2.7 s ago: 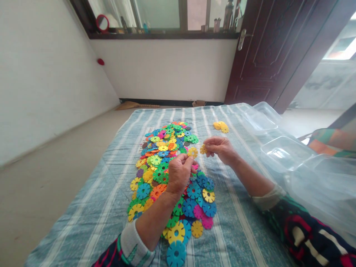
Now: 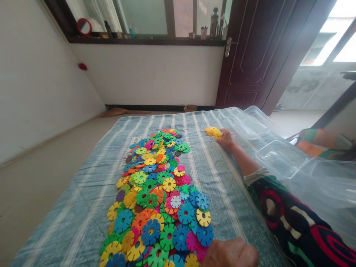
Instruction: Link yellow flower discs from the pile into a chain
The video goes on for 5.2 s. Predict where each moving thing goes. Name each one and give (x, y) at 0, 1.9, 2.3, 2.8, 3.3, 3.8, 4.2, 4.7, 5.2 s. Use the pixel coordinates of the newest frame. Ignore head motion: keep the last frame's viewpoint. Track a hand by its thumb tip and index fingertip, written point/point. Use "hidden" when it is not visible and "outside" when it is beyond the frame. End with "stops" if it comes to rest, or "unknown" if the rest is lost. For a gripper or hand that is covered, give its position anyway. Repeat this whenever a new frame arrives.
yellow flower disc: (204, 217) (204, 217) (204, 217) (204, 217) (204, 217) (204, 217) (210, 217) (206, 200) (203, 194)
left hand: (249, 260)/(245, 263) (247, 258)/(244, 262) (246, 264)/(246, 261) outside (224, 246)/(223, 244) (203, 223)/(203, 221) (207, 224)/(202, 223) (201, 202)/(198, 208) (199, 194)/(199, 200)
right hand: (216, 140)/(219, 132) (212, 136)/(218, 131) (220, 143)/(222, 136) (213, 175)/(212, 177) (212, 188)/(209, 188) (213, 188)/(210, 189) (212, 190)/(208, 190) (216, 188)/(208, 188) (208, 192)/(207, 198)

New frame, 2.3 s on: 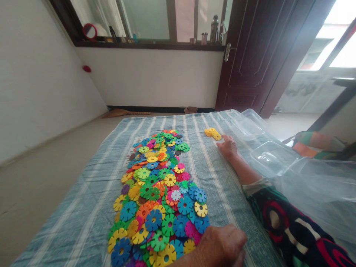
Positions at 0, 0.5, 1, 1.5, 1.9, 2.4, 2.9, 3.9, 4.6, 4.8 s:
yellow flower disc: (201, 208) (201, 208) (201, 208) (201, 208) (207, 209) (204, 194) (201, 188) (217, 138) stops
left hand: (238, 252)/(238, 248) (245, 263)/(244, 260) (218, 232)/(217, 232) (200, 214)/(200, 212) (203, 214)/(200, 214) (198, 195)/(196, 201) (197, 188)/(197, 194) (174, 174)/(175, 177) (153, 169)/(155, 171) (159, 173)/(160, 175)
right hand: (218, 143)/(220, 136) (211, 172)/(210, 175) (210, 184)/(207, 184) (210, 184)/(207, 185) (209, 186)/(206, 186) (212, 183)/(206, 183) (205, 186)/(204, 192) (222, 138)/(220, 137) (218, 143)/(220, 138) (218, 142)/(222, 138)

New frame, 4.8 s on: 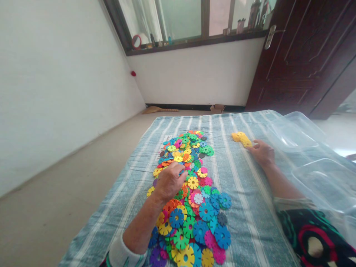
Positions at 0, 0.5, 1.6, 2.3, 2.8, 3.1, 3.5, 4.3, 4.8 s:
yellow flower disc: (193, 182) (192, 182) (247, 142) (246, 143) stops
yellow flower disc: (178, 159) (178, 159) (178, 159) (178, 159) (178, 159) (178, 159) (178, 159) (178, 154) (175, 152)
left hand: (184, 172)/(185, 174) (192, 186)/(192, 182) (197, 172)/(196, 178) (198, 175)/(197, 181) (199, 176)/(198, 183) (197, 177)/(197, 185) (191, 173)/(191, 180) (175, 156)/(176, 156) (172, 153)/(172, 153)
right hand: (247, 146)/(252, 142) (252, 145)/(252, 144) (249, 138)/(248, 142) (251, 143)/(248, 144) (245, 146)/(248, 142) (246, 147)/(248, 141) (248, 145)/(250, 144) (251, 145)/(249, 145) (251, 145)/(250, 145)

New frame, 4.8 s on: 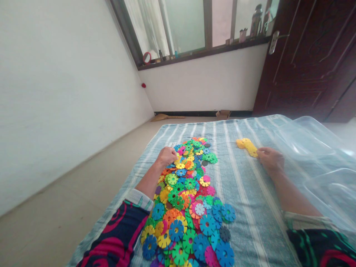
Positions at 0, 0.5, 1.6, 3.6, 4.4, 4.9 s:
yellow flower disc: (177, 159) (177, 160) (237, 146) (240, 143) stops
left hand: (176, 159)/(176, 159) (175, 163)/(176, 162) (235, 151)/(235, 150) (238, 147)/(238, 144) (186, 150)/(189, 149) (191, 151)/(191, 150)

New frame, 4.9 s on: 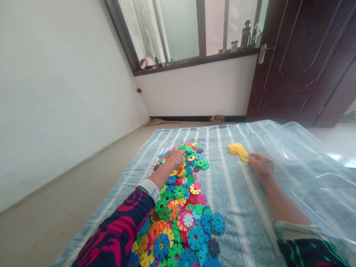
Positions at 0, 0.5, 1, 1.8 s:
yellow flower disc: (182, 164) (183, 162) (184, 160) (224, 168)

